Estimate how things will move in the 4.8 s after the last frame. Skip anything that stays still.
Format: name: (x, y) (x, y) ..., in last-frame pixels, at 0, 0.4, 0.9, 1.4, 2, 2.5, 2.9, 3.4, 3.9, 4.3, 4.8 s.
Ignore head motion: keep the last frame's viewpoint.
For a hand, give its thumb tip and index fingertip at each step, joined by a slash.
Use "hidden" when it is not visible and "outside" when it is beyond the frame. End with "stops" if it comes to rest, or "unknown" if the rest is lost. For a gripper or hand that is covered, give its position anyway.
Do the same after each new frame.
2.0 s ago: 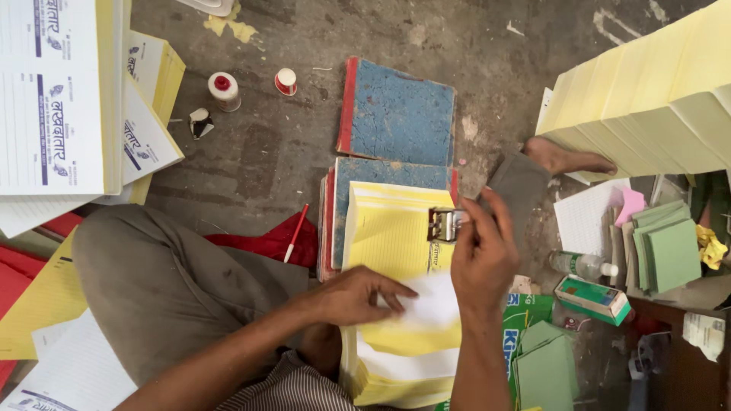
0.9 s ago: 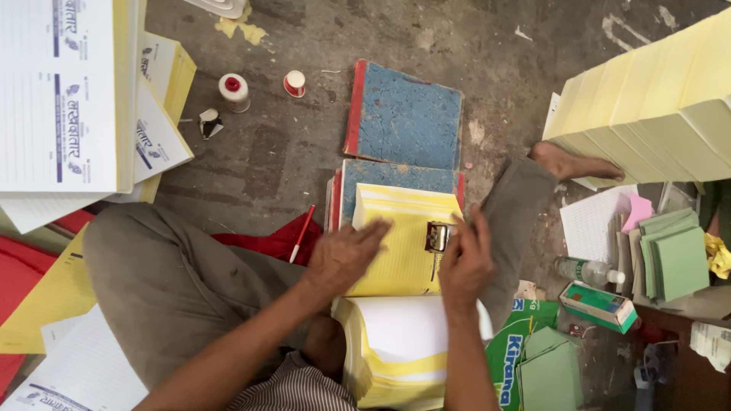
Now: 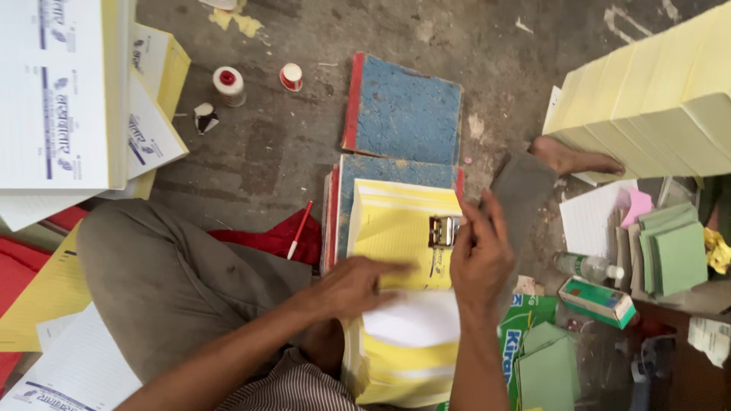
left hand: (394, 298)/(407, 269) (388, 298)/(402, 294) (391, 310)/(409, 295) (388, 311)/(408, 287) (379, 258)/(391, 236) (376, 245)/(385, 225) (393, 304)/(411, 280) (391, 284)/(404, 253) (393, 291)/(406, 261) (390, 299)/(407, 286) (389, 305)/(408, 291)
right hand: (466, 225)/(463, 205) (478, 229)/(475, 210) (475, 232)/(472, 213) (471, 229)/(469, 213) (461, 223)/(462, 205) (463, 223)/(460, 205) (466, 229)/(466, 211) (464, 225)/(463, 209) (464, 224)/(463, 207) (476, 231)/(475, 214) (475, 229)/(474, 212)

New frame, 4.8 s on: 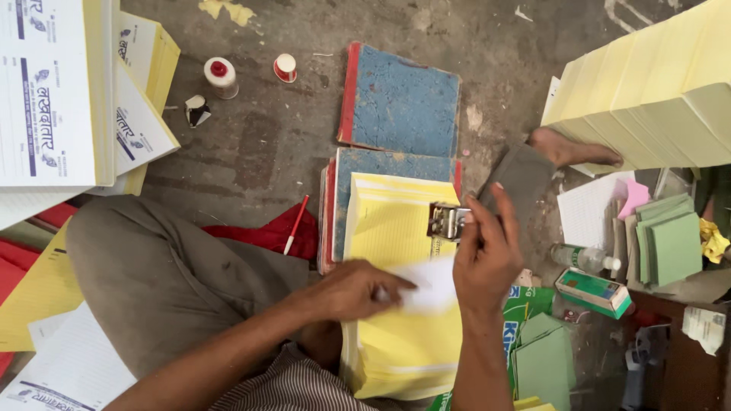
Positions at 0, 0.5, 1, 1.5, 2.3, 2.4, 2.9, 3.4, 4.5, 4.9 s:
left hand: (387, 305)/(406, 291) (385, 309)/(407, 287) (392, 320)/(418, 294) (390, 305)/(407, 281) (366, 241)/(385, 225) (379, 285)/(404, 266) (393, 291)/(411, 277) (390, 290)/(411, 275) (382, 268)/(391, 239) (389, 321)/(412, 298)

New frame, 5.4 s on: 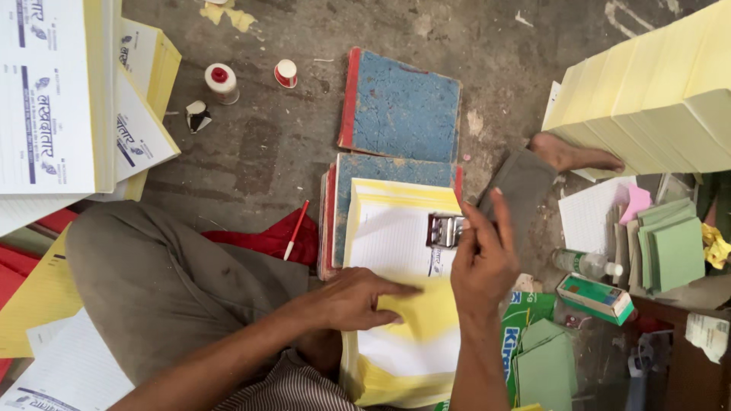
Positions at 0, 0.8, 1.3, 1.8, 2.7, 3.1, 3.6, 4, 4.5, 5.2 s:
left hand: (391, 316)/(412, 292) (365, 241)/(384, 225) (368, 244)/(380, 230) (367, 237)/(384, 226) (367, 238)/(386, 217) (360, 236)/(382, 215) (361, 242)/(383, 219) (374, 253)/(386, 226) (374, 248)/(384, 225) (367, 243)/(388, 229)
right hand: (471, 235)/(469, 217) (475, 234)/(473, 217) (478, 238)/(477, 220) (477, 233)/(477, 216) (463, 229)/(458, 214) (457, 230)/(452, 212) (457, 229)/(453, 214) (465, 229)/(463, 211) (462, 228)/(460, 210) (480, 236)/(476, 219)

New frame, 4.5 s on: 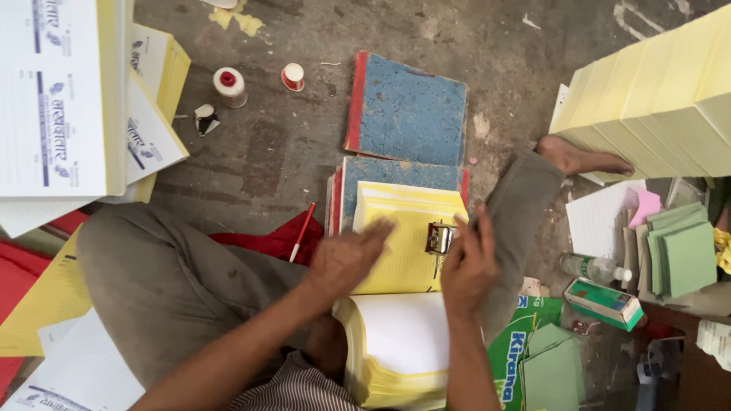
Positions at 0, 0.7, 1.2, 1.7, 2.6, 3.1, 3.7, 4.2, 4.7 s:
metal numbering stamp: (442, 239) (455, 233) (460, 236) (457, 233) (446, 239) (447, 241) (455, 232) stops
left hand: (377, 250)/(386, 226) (369, 245)/(391, 230) (380, 247)/(390, 233) (372, 249)/(391, 235) (366, 243)/(385, 223) (367, 232)/(386, 216) (375, 260)/(397, 244) (378, 258)/(401, 246) (376, 269)/(403, 249)
right hand: (465, 229)/(463, 211) (483, 237)/(479, 220) (488, 237)/(486, 223) (487, 238)/(483, 221) (464, 234)/(458, 219) (466, 235)/(461, 218) (485, 237)/(481, 221) stops

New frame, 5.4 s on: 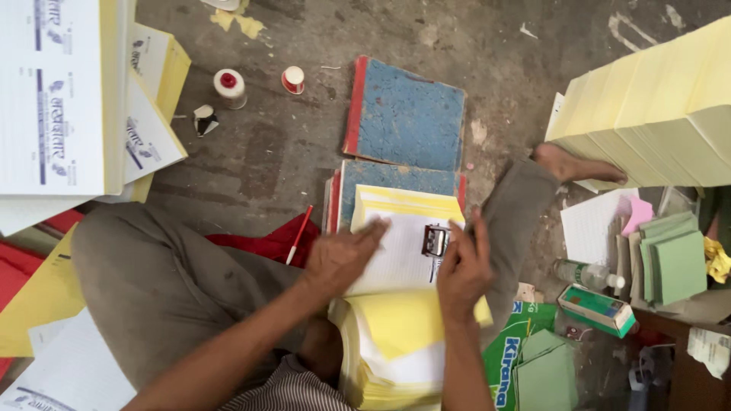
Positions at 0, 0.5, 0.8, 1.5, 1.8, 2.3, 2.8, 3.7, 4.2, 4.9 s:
metal numbering stamp: (437, 241) (441, 246) (456, 235) (438, 247) (452, 238) (448, 235) (445, 237) (454, 235) (455, 235) (447, 244)
left hand: (375, 247)/(384, 223) (372, 250)/(383, 225) (386, 300)/(411, 284) (375, 253)/(386, 227) (388, 317)/(413, 292) (391, 323)/(416, 299) (394, 315)/(418, 293) (390, 297)/(410, 285) (388, 289)/(405, 291) (367, 252)/(385, 228)
right hand: (460, 232)/(456, 217) (462, 236)/(457, 220) (484, 241)/(480, 227) (458, 239)/(452, 222) (477, 248)/(473, 228) (473, 242)/(469, 222) (470, 240)/(467, 221) (484, 241)/(480, 226) (483, 241)/(478, 223) (467, 239)/(465, 220)

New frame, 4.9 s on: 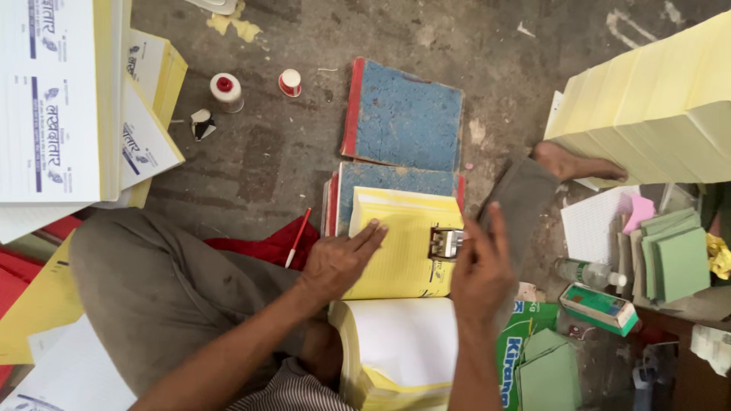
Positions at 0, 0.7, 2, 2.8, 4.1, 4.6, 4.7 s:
metal numbering stamp: (448, 244) (467, 240) (445, 238) (434, 284) hidden hidden hidden
left hand: (367, 252)/(385, 228) (385, 320)/(414, 306) (385, 280)/(394, 263) (380, 346)/(390, 334) (492, 307)/(502, 242) (490, 309)/(492, 241) (496, 311)/(501, 242)
right hand: (468, 240)/(466, 220) (495, 232)/(495, 217) (465, 231)/(464, 215) (445, 273)/(445, 259) (461, 250)/(451, 229) (434, 244)/(425, 236) (442, 244)/(433, 235)

